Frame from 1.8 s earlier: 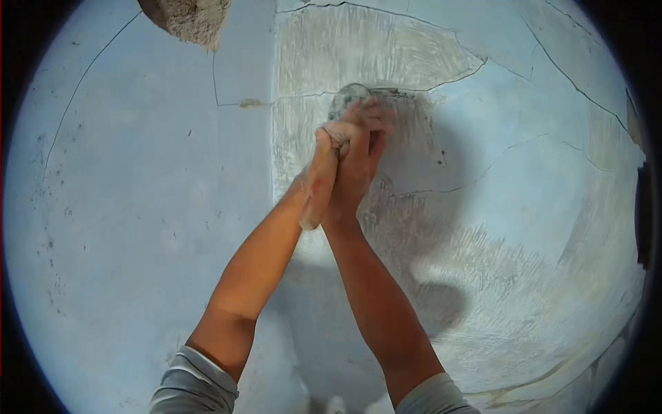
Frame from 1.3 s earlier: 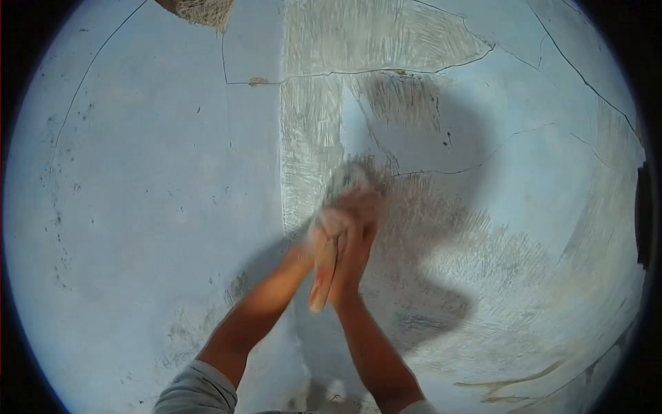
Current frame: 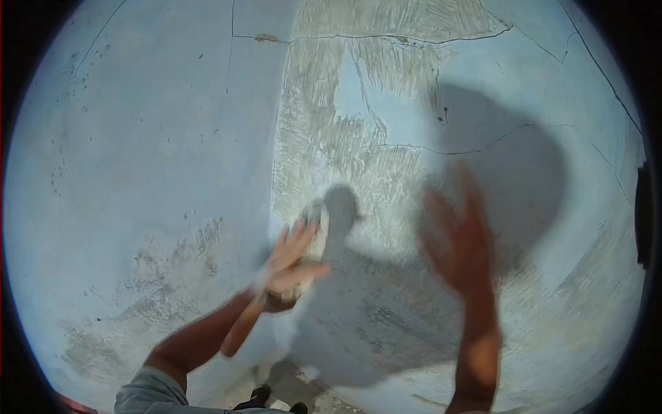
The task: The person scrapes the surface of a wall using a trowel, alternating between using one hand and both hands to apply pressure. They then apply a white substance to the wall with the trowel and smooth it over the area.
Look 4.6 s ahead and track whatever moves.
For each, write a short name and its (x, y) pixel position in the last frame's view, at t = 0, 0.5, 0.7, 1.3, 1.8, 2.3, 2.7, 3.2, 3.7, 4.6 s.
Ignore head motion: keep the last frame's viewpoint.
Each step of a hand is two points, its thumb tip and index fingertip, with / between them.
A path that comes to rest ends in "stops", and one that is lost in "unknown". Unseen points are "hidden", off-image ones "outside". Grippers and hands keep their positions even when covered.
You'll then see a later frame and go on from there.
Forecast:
oval metal trowel with wooden handle: (284, 274) (309, 185) (312, 151) (303, 168) (314, 120) (304, 167) (301, 144) (300, 164) (306, 100) (311, 94)
left hand: (314, 274)/(326, 256) (312, 191)/(347, 182) (334, 152)/(359, 134) (330, 173)/(349, 160) (333, 116)/(357, 94) (324, 159)/(347, 145) (333, 146)/(352, 127) (325, 164)/(345, 152) (330, 98)/(357, 78) (345, 99)/(371, 79)
right hand: (423, 232)/(426, 193) (524, 97)/(534, 72) (527, 99)/(535, 73) (530, 106)/(537, 77) (532, 106)/(539, 78) (532, 108)/(539, 80) (533, 107)/(541, 79) (532, 106)/(540, 79) (532, 106)/(540, 80) (534, 108)/(543, 84)

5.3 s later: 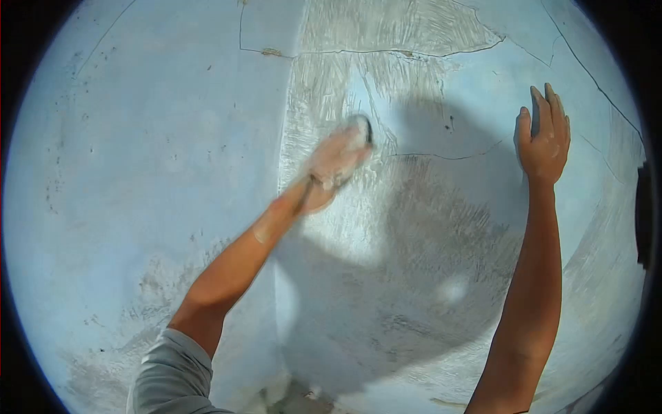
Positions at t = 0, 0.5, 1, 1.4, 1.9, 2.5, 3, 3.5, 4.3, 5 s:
oval metal trowel with wooden handle: (325, 174) (320, 127) (318, 179) (316, 169) (319, 150) (319, 145) (320, 197) (297, 393) (338, 369) (355, 226)
left hand: (354, 165)/(375, 150) (352, 142)/(364, 128) (340, 175)/(362, 161) (338, 165)/(358, 151) (343, 150)/(363, 131) (341, 144)/(360, 130) (327, 198)/(354, 179) (301, 393)/(305, 374) (323, 347)/(329, 337) (327, 158)/(339, 136)
right hand: (530, 110)/(536, 88) (529, 110)/(535, 89) (529, 111)/(534, 87) (529, 110)/(535, 88) (531, 112)/(537, 90) (531, 112)/(537, 91) (531, 112)/(536, 94) (307, 395)/(318, 371) (338, 376)/(340, 358) (341, 215)/(351, 175)

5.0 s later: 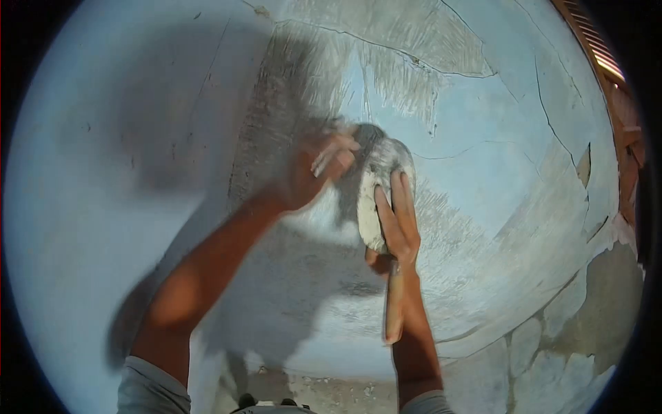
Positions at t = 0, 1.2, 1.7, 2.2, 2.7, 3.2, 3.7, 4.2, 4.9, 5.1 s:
oval metal trowel with wooden handle: (387, 233) (365, 214) (362, 203) (354, 194) (367, 219) (359, 214) (370, 216) (377, 209) (382, 207) (378, 178)
left hand: (347, 162)/(352, 136) (297, 148)/(302, 95) (294, 150)/(302, 95) unknown
right hand: (364, 220)/(380, 184) (368, 205)/(352, 177) (366, 193)/(357, 165) (353, 188)/(355, 151) (369, 211)/(362, 182) (349, 205)/(364, 192) (378, 206)/(396, 186) (382, 211)/(376, 179) (388, 200)/(380, 185) (384, 171)/(379, 157)

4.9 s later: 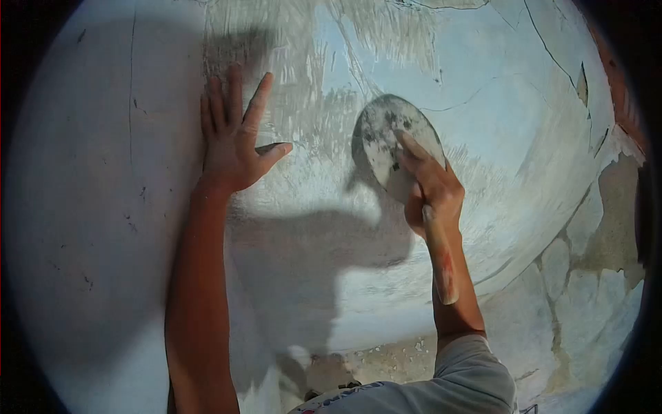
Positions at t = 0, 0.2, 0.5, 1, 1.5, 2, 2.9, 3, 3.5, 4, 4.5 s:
oval metal trowel with wooden handle: (412, 186) (401, 155) (404, 165) (392, 114) (385, 124) (392, 168) (398, 160) (381, 112) (373, 62) (386, 101) (400, 148)
right hand: (416, 176)/(403, 161) (407, 144)/(395, 129) (409, 152)/(397, 136) (397, 109)/(386, 94) (379, 121)/(380, 112) (386, 151)/(392, 140) (391, 136)/(387, 122) (379, 97)/(372, 81) (371, 56)/(370, 47) (392, 95)/(381, 84) (403, 121)/(389, 107)

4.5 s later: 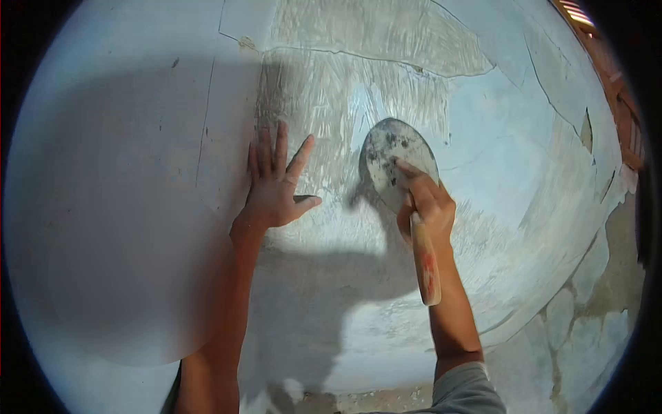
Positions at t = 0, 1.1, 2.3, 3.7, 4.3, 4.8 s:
oval metal trowel with wooden handle: (408, 201) (371, 193) (366, 213) (358, 241) (361, 195) (364, 186)
right hand: (412, 179)/(401, 168) (365, 185)/(355, 169) (366, 194)/(353, 190) (358, 228)/(347, 223) (358, 177)/(351, 169) (364, 168)/(351, 168)

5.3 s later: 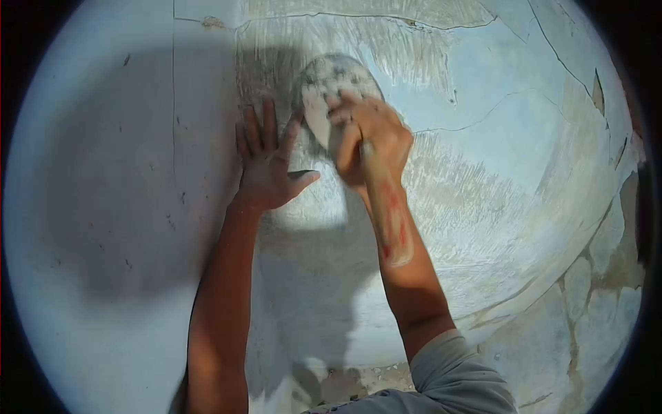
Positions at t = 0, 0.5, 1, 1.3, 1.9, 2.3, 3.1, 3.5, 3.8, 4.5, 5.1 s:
oval metal trowel with wooden handle: (357, 143) (357, 153) (361, 177) (359, 173) (353, 217) (356, 145) (353, 121) (352, 130) (349, 197) (341, 157) (340, 216)
right hand: (350, 118)/(340, 117) (351, 139)/(342, 124) (352, 174)/(346, 157) (349, 161)/(342, 150) (346, 211)/(338, 204) (342, 131)/(336, 121) (335, 104)/(332, 98) (346, 100)/(331, 109) (343, 177)/(331, 185) (333, 142)/(320, 140) (327, 209)/(325, 201)

